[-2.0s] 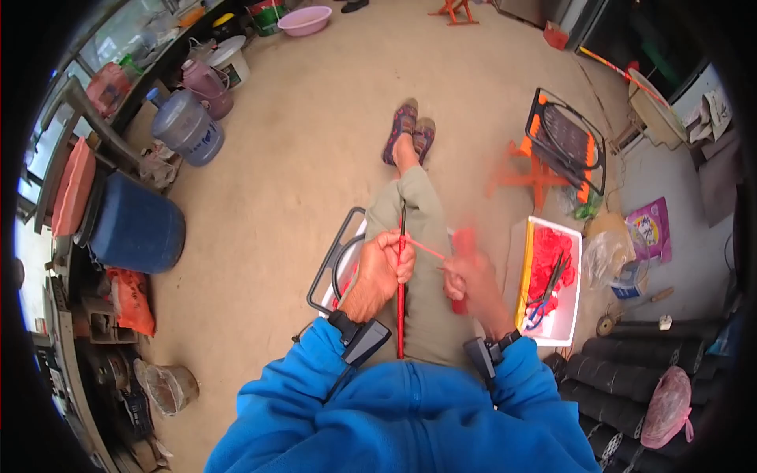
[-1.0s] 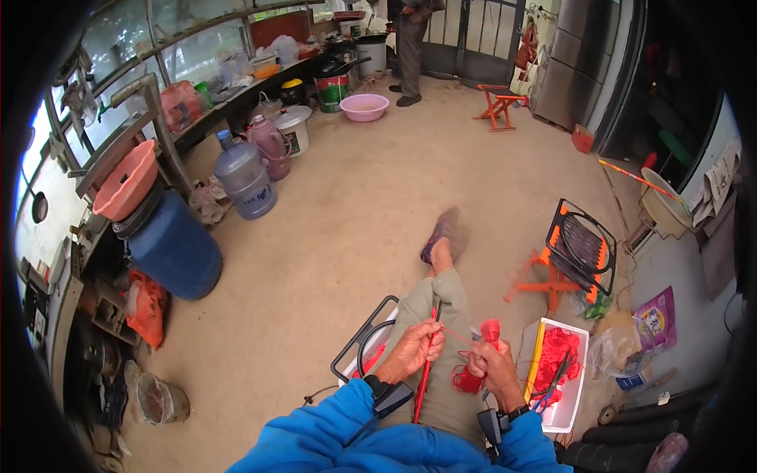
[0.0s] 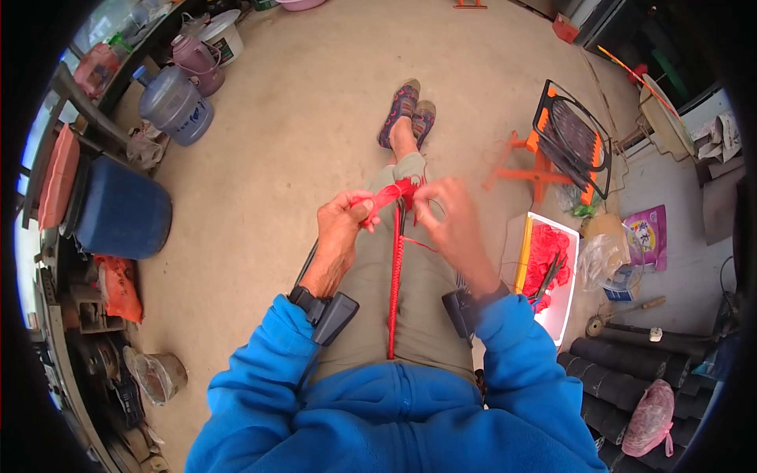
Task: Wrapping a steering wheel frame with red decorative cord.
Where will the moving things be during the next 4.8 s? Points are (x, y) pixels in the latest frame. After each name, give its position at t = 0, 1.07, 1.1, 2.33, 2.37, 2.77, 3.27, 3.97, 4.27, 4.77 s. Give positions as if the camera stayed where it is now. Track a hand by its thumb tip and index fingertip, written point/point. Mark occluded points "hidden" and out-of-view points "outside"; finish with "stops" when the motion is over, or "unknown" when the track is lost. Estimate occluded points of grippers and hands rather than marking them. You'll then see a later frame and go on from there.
black metal frame partly wrapped in red cord: (395, 278) (395, 283) (396, 284) (399, 282) (399, 284) (401, 294) (398, 290) (393, 271) (396, 279) (400, 287)
bundle of red cord: (393, 194) (576, 327) (573, 331) (449, 279) (450, 278) (420, 251) (477, 189) (394, 223) (389, 223) (405, 202)
left hand: (369, 199)/(373, 193) (394, 236)/(404, 233) (395, 235)/(406, 233) (396, 229)/(413, 222) (395, 227)/(415, 221) (403, 223)/(416, 230) (417, 225)/(419, 216) (379, 211)/(386, 217) (368, 209)/(375, 210) (347, 200)/(356, 207)
right hand: (420, 206)/(421, 184) (605, 296)/(595, 299) (592, 304)/(584, 307) (424, 288)/(427, 284) (431, 285)/(432, 281) (406, 259)/(408, 259) (451, 190)/(454, 181) (395, 236)/(405, 204) (409, 231)/(413, 200) (405, 210)/(405, 189)

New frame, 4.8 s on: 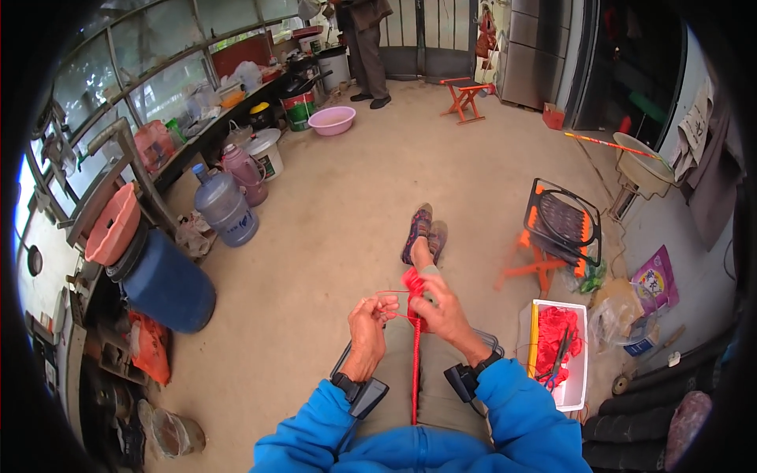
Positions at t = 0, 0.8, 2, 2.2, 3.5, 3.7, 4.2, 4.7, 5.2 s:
bundle of red cord: (416, 296) (535, 339) (468, 337) (470, 333) (412, 301) (410, 310) (532, 325) (484, 359) (446, 311)
left hand: (375, 297)/(382, 302) (413, 321)/(422, 319) (411, 314)/(426, 311) (410, 314)/(422, 317) (405, 319)/(408, 319) (410, 322)/(413, 323) (411, 319)/(422, 319) stops
right hand: (417, 300)/(416, 287) (529, 336)/(529, 330) (458, 326)/(465, 336) (463, 323)/(472, 334) (421, 323)/(416, 311) (421, 323)/(417, 311) (558, 294)/(552, 310) (474, 348)/(470, 338) (432, 315)/(431, 323)

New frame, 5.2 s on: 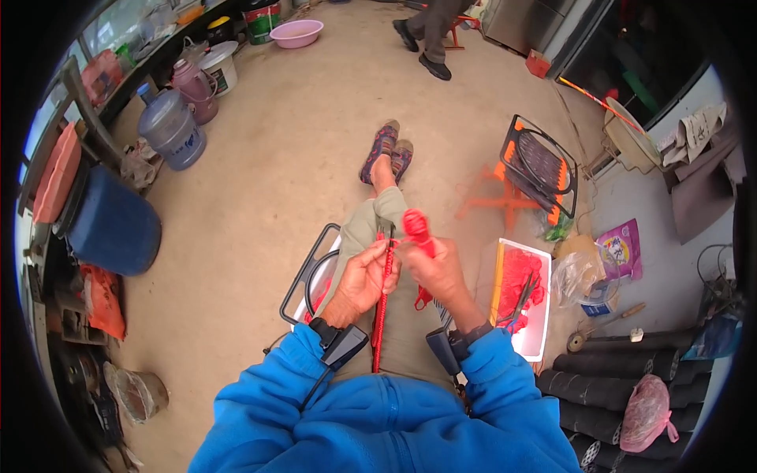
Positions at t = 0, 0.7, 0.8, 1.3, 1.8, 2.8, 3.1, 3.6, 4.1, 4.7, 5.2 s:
bundle of red cord: (421, 245) (431, 259) (437, 254) (442, 235) (407, 266) (368, 232) (479, 220) (484, 309) (430, 274) (441, 220) (380, 217)
left hand: (380, 246)/(395, 247) (381, 244)/(396, 251) (383, 243)/(396, 247) (383, 244)/(381, 231) (361, 221)/(368, 229) (351, 215)/(352, 221) (351, 216)/(361, 227) (385, 241)/(398, 243) (381, 242)/(390, 241) (371, 237)/(377, 230) (369, 222)/(370, 223)
right hand: (405, 247)/(402, 257) (419, 265)/(417, 258) (421, 257)/(418, 255) (422, 237)/(425, 245) (404, 276)/(412, 262) (372, 243)/(376, 225) (520, 196)/(509, 205) (473, 290)/(474, 289) (416, 259)/(423, 270) (426, 216)/(433, 200) (399, 223)/(391, 193)

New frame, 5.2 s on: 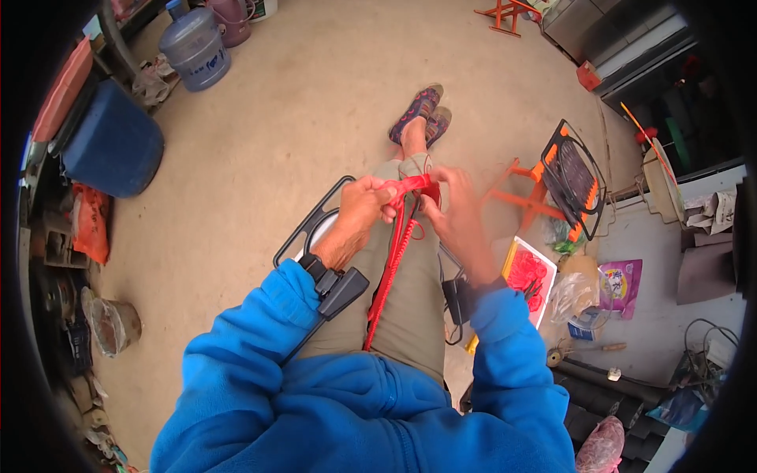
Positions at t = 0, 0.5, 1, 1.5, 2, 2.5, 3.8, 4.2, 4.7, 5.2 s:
bundle of red cord: (410, 186) (398, 196) (476, 218) (477, 324) (447, 263) (340, 280) (532, 219) (571, 252) (438, 245) (400, 204)
left hand: (396, 188)/(396, 190) (397, 215)/(397, 217) (412, 220)/(422, 221) (418, 222)/(425, 219) (417, 222)/(424, 218) (399, 225)/(400, 211) (420, 206)/(423, 209) (407, 181)/(409, 213) (377, 178)/(384, 193) (381, 189)/(377, 191)
right hand: (430, 197)/(431, 163) (412, 227)/(406, 207) (513, 214)/(500, 207) (497, 304)/(491, 294) (452, 242)/(450, 253) (343, 274)/(343, 278) (533, 192)/(525, 184) (620, 241)/(612, 241) (428, 246)/(432, 241) (417, 221)/(421, 206)

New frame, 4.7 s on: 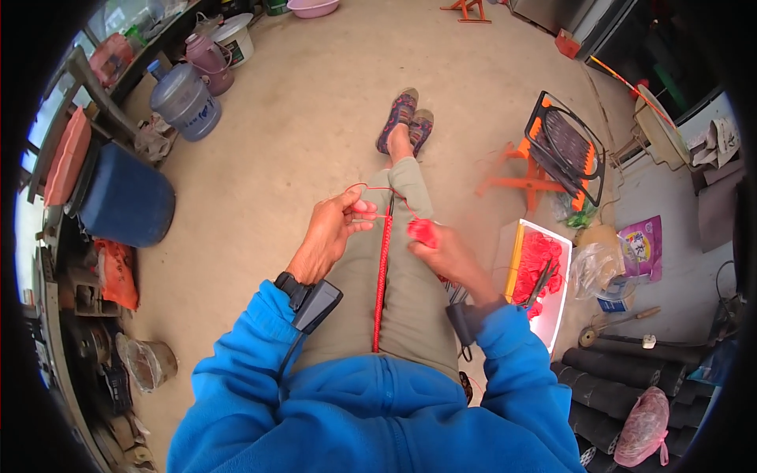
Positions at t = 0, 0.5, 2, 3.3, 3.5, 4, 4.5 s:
bundle of red cord: (427, 240) (381, 207) (427, 239) (385, 188) (386, 190) (413, 209) (563, 310)
left hand: (355, 187)/(364, 200) (362, 197)/(357, 200) (387, 215)/(398, 211) (370, 194)/(374, 193) (377, 222)/(380, 222) (388, 228)/(390, 220) (387, 212)/(398, 214)
right hand: (417, 242)/(422, 237) (398, 220)/(402, 205) (411, 232)/(418, 240) (416, 195)/(415, 173) (395, 224)/(393, 211) (434, 227)/(434, 212) (575, 293)/(571, 301)

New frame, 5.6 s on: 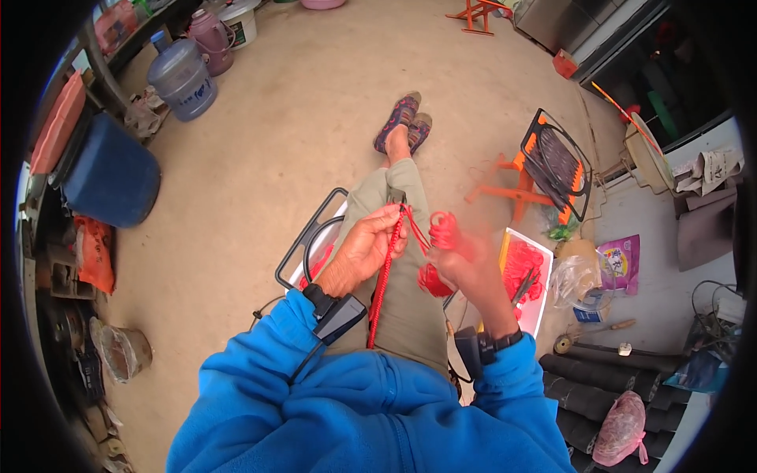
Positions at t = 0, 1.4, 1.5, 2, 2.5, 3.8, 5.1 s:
bundle of red cord: (441, 251) (511, 216) (520, 214) (404, 232) (389, 209) (520, 298) (486, 276)
left hand: (393, 208)/(406, 209) (411, 214)/(412, 207) (404, 201)/(405, 206) (381, 191)/(385, 199) (373, 192)/(374, 197) (389, 211)/(398, 216) (394, 204)/(414, 209)
right hand: (434, 255)/(432, 254) (494, 213)/(491, 207) (500, 198)/(502, 191) (395, 239)/(406, 238) (393, 224)/(399, 213) (524, 278)/(525, 282) (483, 264)/(489, 278)

